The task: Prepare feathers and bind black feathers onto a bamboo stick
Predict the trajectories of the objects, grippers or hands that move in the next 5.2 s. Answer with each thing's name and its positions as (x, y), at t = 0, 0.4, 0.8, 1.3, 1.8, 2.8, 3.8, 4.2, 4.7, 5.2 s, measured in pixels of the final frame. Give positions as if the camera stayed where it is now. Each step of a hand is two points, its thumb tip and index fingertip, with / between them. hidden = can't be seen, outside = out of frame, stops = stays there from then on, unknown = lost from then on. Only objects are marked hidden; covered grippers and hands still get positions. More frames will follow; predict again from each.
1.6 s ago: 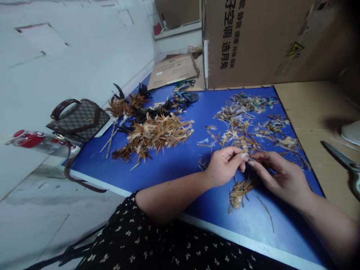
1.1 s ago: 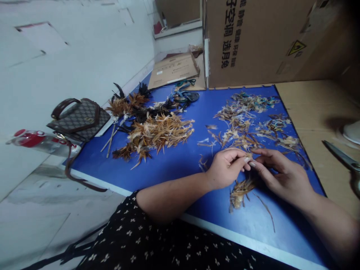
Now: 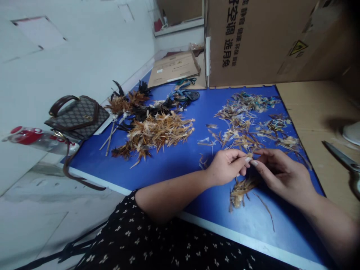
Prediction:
small tied bunch of brown feathers: (247, 164) (249, 170) (249, 167) (251, 174) (246, 170) (248, 165) (247, 165) (247, 164) (245, 163) (253, 173)
left hand: (260, 160)/(249, 165) (267, 167)/(252, 172) (258, 161)/(250, 166) (253, 171)/(252, 174) (247, 161)/(247, 165) (258, 162)/(249, 163) (258, 161)/(252, 156) (258, 159)/(250, 156) (253, 157)/(245, 157) (263, 170)/(254, 168)
right hand: (253, 164)/(252, 154) (255, 162)/(253, 164) (257, 159)/(255, 159) (259, 165)/(260, 169) (253, 171)/(250, 170) (255, 160)/(254, 161) (252, 164)/(254, 162) (251, 164)/(255, 158) (252, 166)/(252, 165) (261, 162)/(261, 164)

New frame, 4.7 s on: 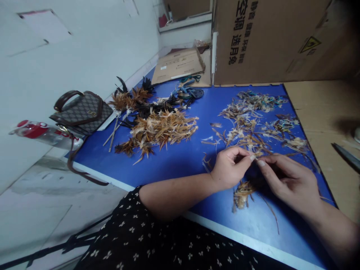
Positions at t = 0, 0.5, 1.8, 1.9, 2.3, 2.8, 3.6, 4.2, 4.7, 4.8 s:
small tied bunch of brown feathers: (251, 164) (259, 174) (257, 176) (258, 177) (254, 179) (253, 184) (252, 177) (251, 177) (251, 173) (252, 172)
left hand: (259, 158)/(251, 157) (271, 172)/(260, 169) (269, 169)/(261, 163) (270, 170)/(260, 162) (271, 172)/(258, 165) (274, 186)/(261, 175) (269, 170)/(255, 161) (268, 171)/(252, 163) (265, 166)/(249, 162) (264, 163)/(250, 161)
right hand: (258, 166)/(259, 165) (268, 163)/(267, 165) (261, 168)/(262, 166) (261, 168)/(261, 168) (270, 165)/(272, 173) (265, 169)/(269, 175) (264, 167)/(263, 170) (261, 165)/(259, 162) (256, 166)/(260, 162) (256, 165)/(260, 160)

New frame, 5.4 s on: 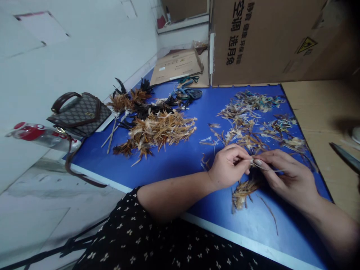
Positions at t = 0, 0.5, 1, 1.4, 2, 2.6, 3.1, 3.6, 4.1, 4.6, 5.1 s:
small tied bunch of brown feathers: (250, 170) (244, 161) (248, 166) (248, 181) (253, 181) (257, 174) (261, 171) (257, 173) (255, 173) (252, 181) (250, 179)
left hand: (255, 160)/(249, 162) (251, 154)/(239, 153) (260, 160)/(246, 159) (263, 161)/(247, 164) (262, 170)/(247, 170) (258, 157)/(260, 157) (252, 158)/(237, 166) (261, 166)/(260, 165) (265, 167)/(254, 166) (268, 176)/(253, 167) (262, 168)/(254, 169)
right hand: (257, 164)/(254, 162) (259, 162)/(260, 163) (264, 161)/(263, 166) (262, 174)/(265, 182) (253, 175)/(263, 186) (270, 160)/(271, 168) (276, 156)/(276, 163) (271, 159)/(271, 166) (265, 160)/(265, 167) (261, 165)/(259, 169) (255, 168)/(252, 162)

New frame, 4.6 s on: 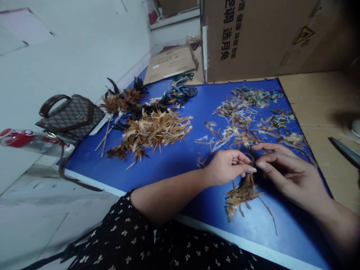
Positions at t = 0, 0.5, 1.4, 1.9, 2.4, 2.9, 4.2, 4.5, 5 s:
small tied bunch of brown feathers: (249, 180) (247, 178) (249, 173) (249, 172) (248, 171) (247, 163) (247, 163) (248, 164) (249, 174)
left hand: (266, 175)/(250, 165) (259, 167)/(252, 167) (253, 158)/(246, 156) (253, 167)/(254, 168) (250, 164)/(249, 166) (247, 165)/(244, 165) (243, 159)/(240, 165) (240, 160)/(241, 167) (258, 162)/(251, 163)
right hand: (258, 163)/(256, 167) (252, 167)/(249, 161) (252, 166)/(249, 166) (252, 161)/(254, 165) (251, 164)/(252, 167) (254, 161)/(254, 161) (262, 159)/(264, 164) (267, 158)/(271, 166) (260, 160)/(259, 163)

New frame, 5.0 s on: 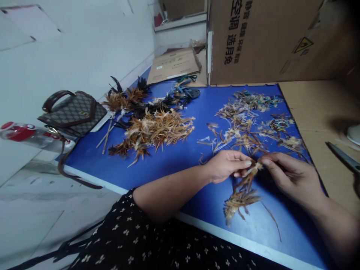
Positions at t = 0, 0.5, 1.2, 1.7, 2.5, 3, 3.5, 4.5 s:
small tied bunch of brown feathers: (250, 175) (252, 177) (249, 172) (247, 173) (239, 172) (242, 169) (247, 177) (249, 175)
large white-handled scissors: (353, 165) (353, 165) (353, 165) (353, 165) (353, 165) hidden hidden (250, 171)
left hand: (259, 163)/(253, 164) (268, 168)/(251, 171) (260, 159)/(249, 162) (261, 160)/(248, 161) (253, 157)/(243, 159) (250, 152)/(245, 156) (256, 166)/(250, 169) (256, 171)/(253, 173)
right hand: (262, 161)/(260, 164) (257, 163)/(256, 164) (257, 167)/(260, 174) (258, 166)/(261, 173) (292, 160)/(294, 153) unknown

